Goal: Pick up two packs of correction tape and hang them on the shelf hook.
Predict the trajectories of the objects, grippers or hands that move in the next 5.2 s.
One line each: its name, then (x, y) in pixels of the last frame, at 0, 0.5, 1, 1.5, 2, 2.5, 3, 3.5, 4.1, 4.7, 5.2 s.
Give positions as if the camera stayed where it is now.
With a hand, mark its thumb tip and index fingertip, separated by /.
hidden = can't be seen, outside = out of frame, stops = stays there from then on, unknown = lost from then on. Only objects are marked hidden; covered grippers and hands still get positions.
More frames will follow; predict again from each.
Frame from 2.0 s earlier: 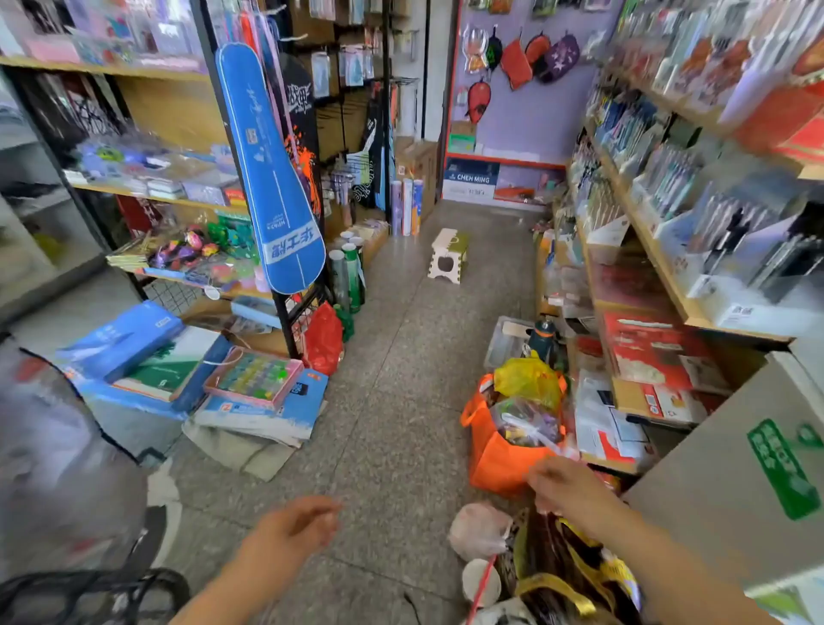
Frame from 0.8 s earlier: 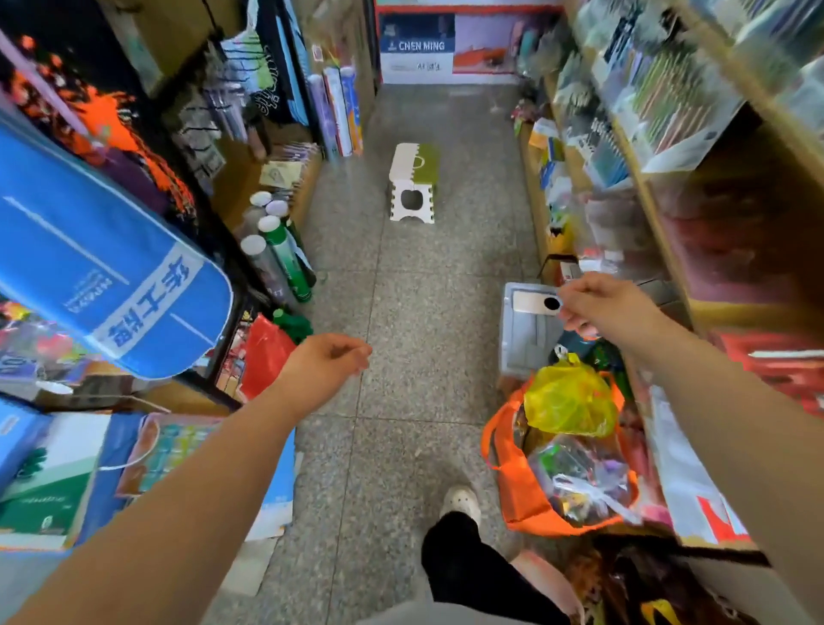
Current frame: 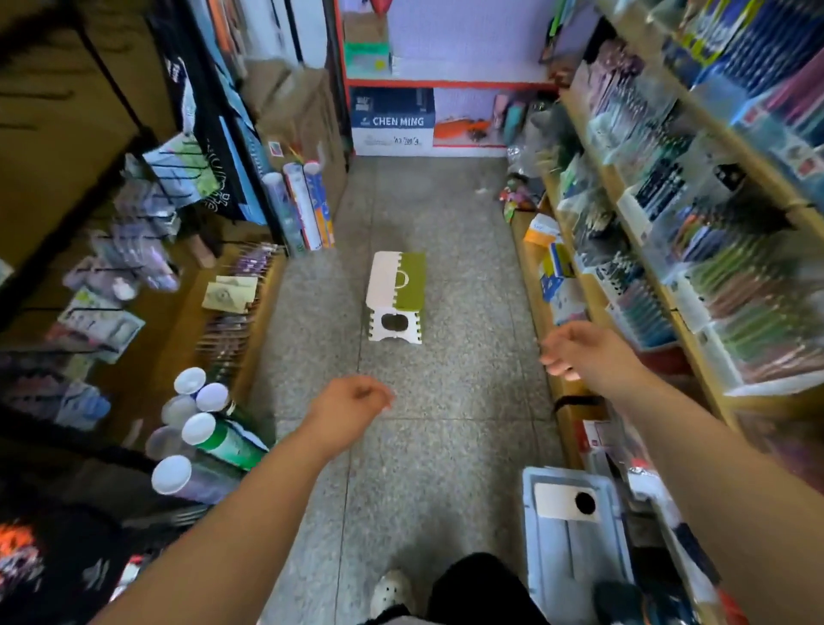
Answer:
left hand: (387, 389)/(395, 405) (426, 198)/(437, 196) (436, 102)/(439, 110) (404, 65)/(414, 57) (358, 73)/(366, 63) (278, 76)/(287, 68) (241, 96)/(251, 95) (203, 154)/(214, 141) (211, 266)/(223, 279) (246, 301)/(251, 299) (261, 272)/(264, 273)
right hand: (540, 343)/(544, 349) (529, 171)/(534, 170) (506, 83)/(507, 74) (446, 34)/(445, 40) (370, 39)/(369, 49) (282, 62)/(288, 53) (218, 76)/(225, 67) (176, 122)/(184, 113) (210, 252)/(212, 247) (230, 275)/(233, 274) (257, 244)/(258, 247)

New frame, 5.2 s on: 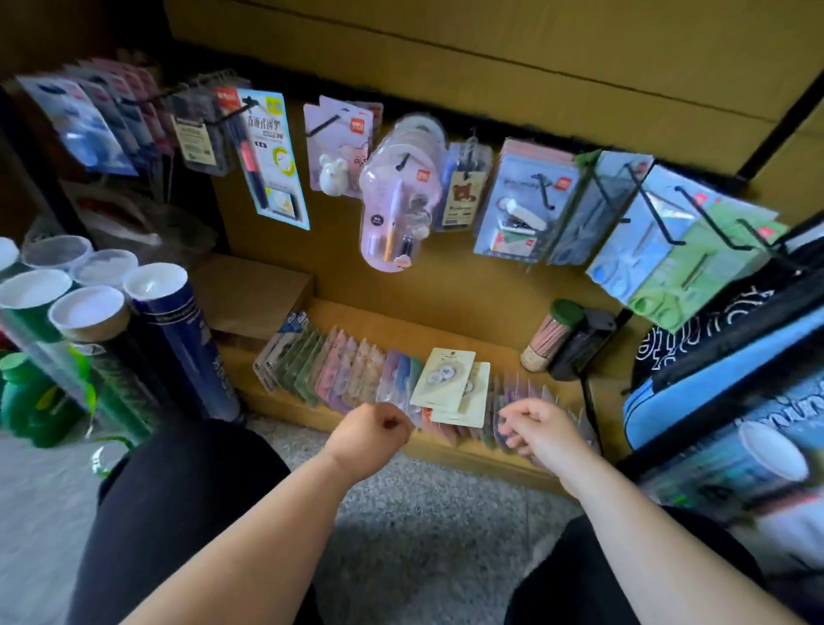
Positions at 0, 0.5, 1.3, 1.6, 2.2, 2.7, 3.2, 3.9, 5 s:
cream-card correction tape pack: (442, 379) (442, 379) (442, 379) (442, 384) (451, 355) (553, 276) outside outside outside
cream-card correction tape pack: (469, 398) (469, 398) (469, 398) (469, 396) (486, 371) (597, 305) outside outside outside
left hand: (405, 419)/(411, 429) (429, 395)/(425, 387) (431, 406)/(429, 381) (446, 420)/(432, 385) (447, 382)/(436, 367) (540, 339)/(533, 324) (792, 209)/(796, 165) outside (760, 54)/(775, 10)
right hand: (505, 411)/(493, 413) (499, 404)/(493, 398) (465, 384)/(479, 381) (456, 389)/(468, 385) (466, 365)/(477, 353) (572, 306)/(574, 284) outside outside outside

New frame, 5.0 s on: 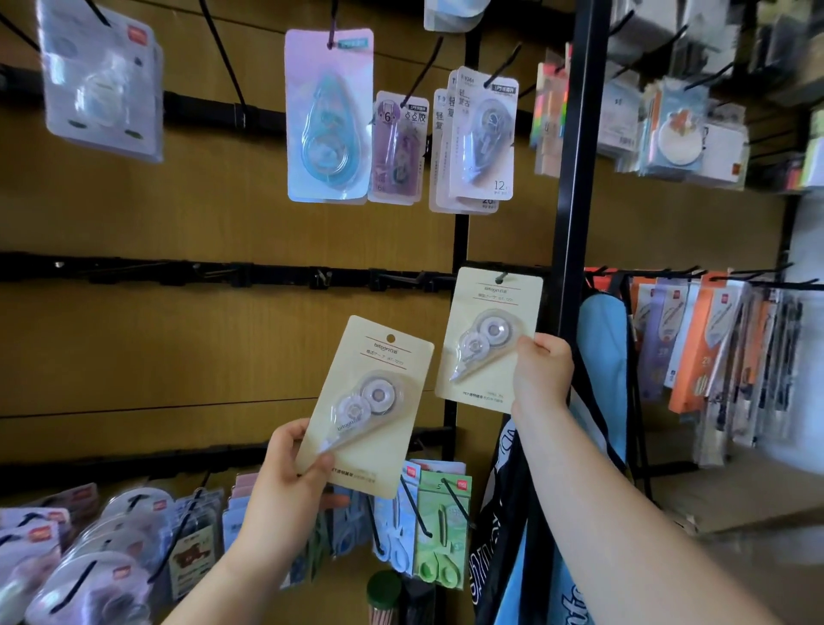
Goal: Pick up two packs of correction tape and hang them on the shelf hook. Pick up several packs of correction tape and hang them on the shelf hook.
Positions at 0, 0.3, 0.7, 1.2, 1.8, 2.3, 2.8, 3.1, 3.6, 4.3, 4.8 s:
cream-card correction tape pack: (488, 339) (472, 333) (462, 331) (435, 312) (435, 312) (435, 312) (435, 312) (435, 312) (435, 312) (435, 312) hidden
cream-card correction tape pack: (366, 406) (368, 406) (351, 397) (400, 388) (494, 344) (493, 338) (475, 338) (464, 329) (463, 327) (463, 327) hidden
left hand: (328, 443)/(324, 418) (331, 442)/(328, 418) (316, 431)/(311, 409) (369, 423)/(366, 408) (410, 367)/(399, 344) (426, 313)/(420, 261) (420, 315)/(423, 266) (413, 318)/(424, 268) (398, 356)/(403, 318) outside outside
right hand: (527, 345)/(531, 355) (503, 342)/(502, 343) (495, 331)/(506, 329) (427, 390)/(422, 384) (521, 350)/(512, 349) (522, 344)/(513, 345) (506, 340)/(494, 346) (493, 332)/(483, 337) (490, 372)/(505, 354) outside outside

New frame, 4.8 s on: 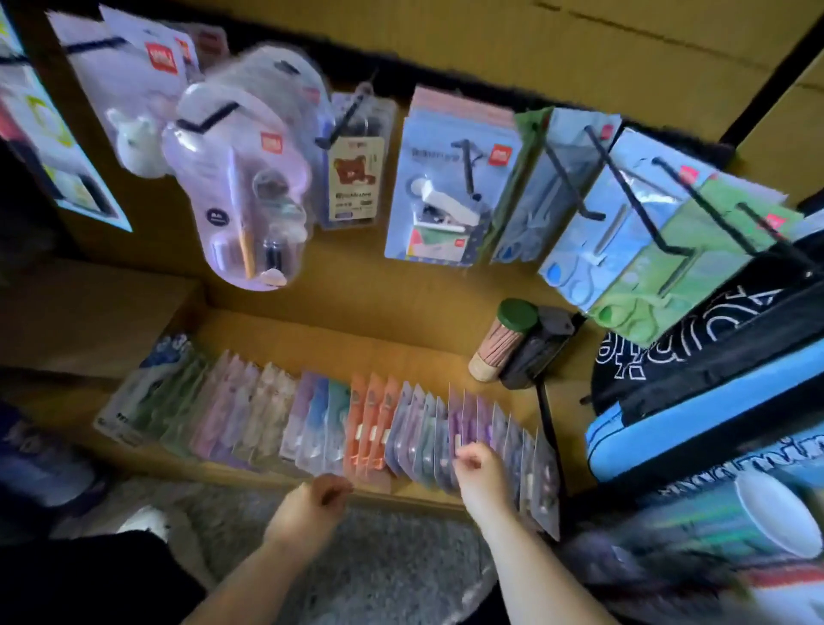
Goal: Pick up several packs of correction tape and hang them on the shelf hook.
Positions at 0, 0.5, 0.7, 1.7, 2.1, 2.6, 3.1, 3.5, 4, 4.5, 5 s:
pink correction tape pack: (545, 482) (545, 482) (545, 482) (508, 465) (516, 456) (531, 441) (522, 428) (531, 387) (650, 333) (782, 311) (736, 218)
yellow correction tape pack: (528, 474) (528, 474) (528, 474) (528, 474) (509, 453) (523, 433) (516, 420) (515, 379) (615, 351) (736, 302) (630, 228)
blue correction tape pack: (512, 461) (512, 461) (512, 461) (512, 461) (501, 446) (509, 418) (502, 405) (493, 355) (573, 247) (682, 164) (548, 117)
pink correction tape pack: (497, 438) (497, 438) (497, 438) (497, 438) (490, 435) (494, 406) (480, 390) (453, 344) (425, 306) (493, 221) outside
left hand: (348, 487)/(364, 493) (442, 475)/(444, 434) (457, 484)/(457, 443) (487, 476)/(475, 436) (519, 481)/(488, 456) (515, 449)/(505, 451) (479, 439)/(483, 441) (466, 411)/(475, 408) (474, 397)/(512, 341) (749, 560)/(616, 260) (721, 136)/(584, 85)
right hand: (455, 458)/(444, 457) (548, 477)/(550, 475) (539, 481)/(546, 482) (505, 462)/(506, 460) (511, 464)/(502, 470) (513, 454)/(504, 456) (505, 445)/(508, 442) (501, 421)/(525, 381) (808, 560)/(581, 303) (695, 377)/(658, 259) (648, 282)/(633, 151)

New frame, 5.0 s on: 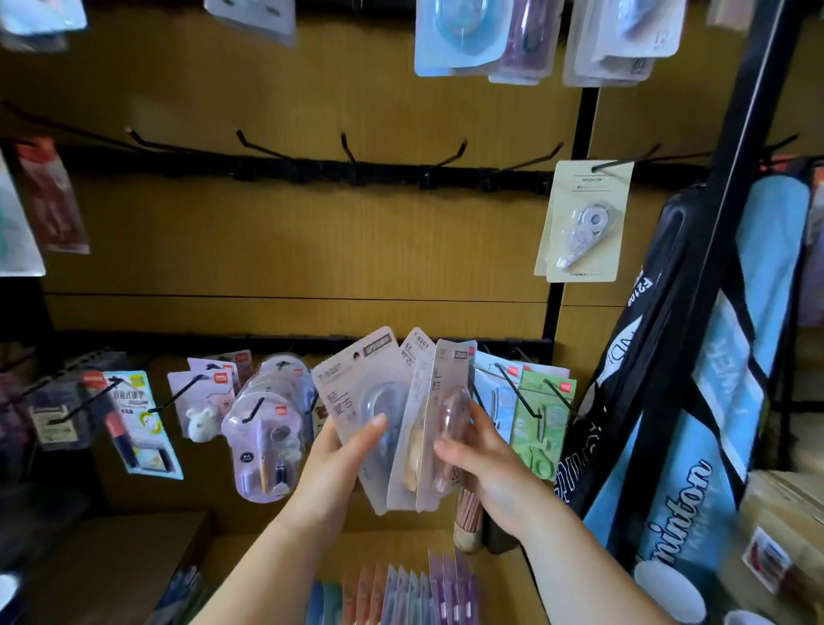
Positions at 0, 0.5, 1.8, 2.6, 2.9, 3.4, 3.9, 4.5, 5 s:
pink correction tape pack: (448, 423) (460, 325) (567, 137) (541, 165) (515, 131) stops
yellow correction tape pack: (412, 436) (421, 378) (423, 323) (422, 296) (425, 286) (448, 312) (465, 315) (569, 156) (545, 170)
blue correction tape pack: (371, 412) (363, 363) (370, 307) (364, 286) (364, 281) (384, 287) (388, 293) stops
pink correction tape pack: (416, 350) (403, 309) (434, 260) (426, 243) (419, 234) (449, 255) stops
left hand: (398, 422)/(390, 390) (402, 385)/(386, 358) (395, 332)/(370, 304) (389, 313)/(369, 285) (390, 305)/(372, 279) (414, 304)/(390, 280) (417, 309)/(393, 284) (412, 292)/(388, 260) (412, 293)/(387, 268)
right hand: (424, 453)/(432, 391) (437, 371)/(459, 336) (525, 231)/(593, 186) (506, 227)/(563, 194) (491, 254)/(548, 218) (429, 294)/(504, 243) (451, 297)/(503, 269) (544, 159)/(605, 118) (523, 169)/(578, 127)

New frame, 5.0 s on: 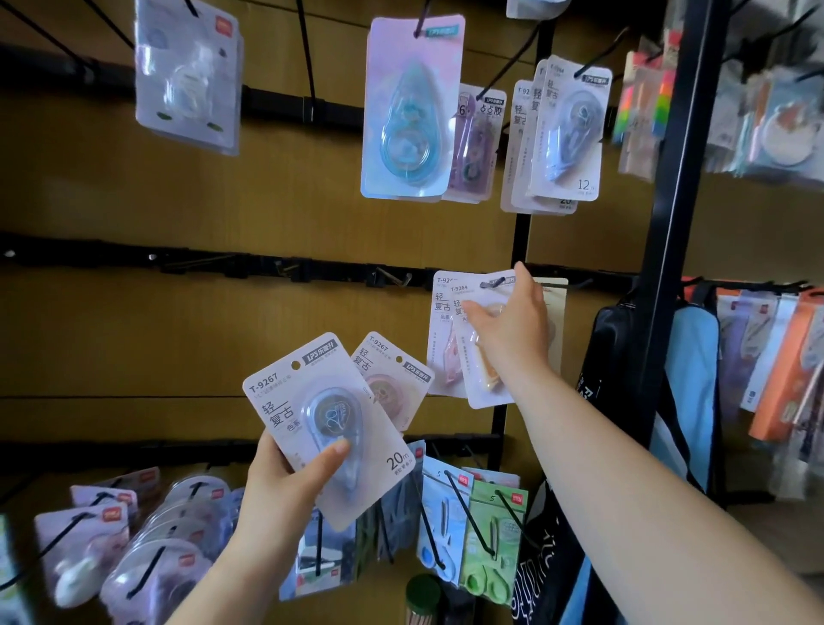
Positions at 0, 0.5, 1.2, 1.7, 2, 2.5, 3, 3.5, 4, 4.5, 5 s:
yellow correction tape pack: (489, 340) (475, 328) stops
blue correction tape pack: (328, 429) (314, 425) (350, 418) (406, 368) (414, 344) (415, 351) (421, 351) (425, 341) (495, 354) stops
pink correction tape pack: (390, 384) (376, 377) (396, 357) (327, 398) (331, 394) (306, 394) (306, 393) (313, 394) (346, 399) (350, 404) (355, 403)
left hand: (351, 433)/(324, 398) (334, 436)/(309, 392) (324, 410)/(313, 392) (309, 418)/(296, 400) (298, 417)/(286, 395) (275, 422)/(263, 398) (275, 421)/(261, 398) (280, 424)/(269, 398) (311, 428)/(299, 404) (315, 432)/(305, 411) (323, 430)/(311, 408)
right hand: (467, 293)/(517, 255) (454, 347)/(497, 310) (390, 414)/(405, 440) (442, 384)/(443, 403) (450, 360)/(452, 378) (450, 367)/(450, 381) (457, 369)/(453, 380) (459, 365)/(451, 374) (521, 378)/(516, 387) (529, 374)/(524, 386) (526, 367)/(519, 374)

